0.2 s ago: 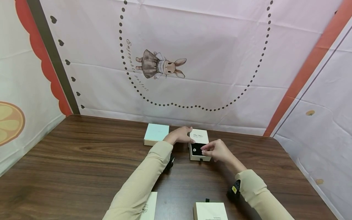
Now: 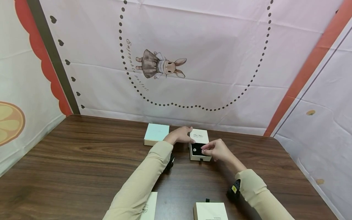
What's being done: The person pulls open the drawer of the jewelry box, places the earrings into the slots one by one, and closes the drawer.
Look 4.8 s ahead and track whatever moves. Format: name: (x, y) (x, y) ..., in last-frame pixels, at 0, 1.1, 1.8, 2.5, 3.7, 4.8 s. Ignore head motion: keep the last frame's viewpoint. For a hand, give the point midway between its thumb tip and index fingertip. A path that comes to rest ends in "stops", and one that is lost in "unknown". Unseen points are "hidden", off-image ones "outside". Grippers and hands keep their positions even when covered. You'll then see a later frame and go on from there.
right hand: (199, 152) (201, 153) (207, 153) (207, 151) (206, 146) (206, 144)

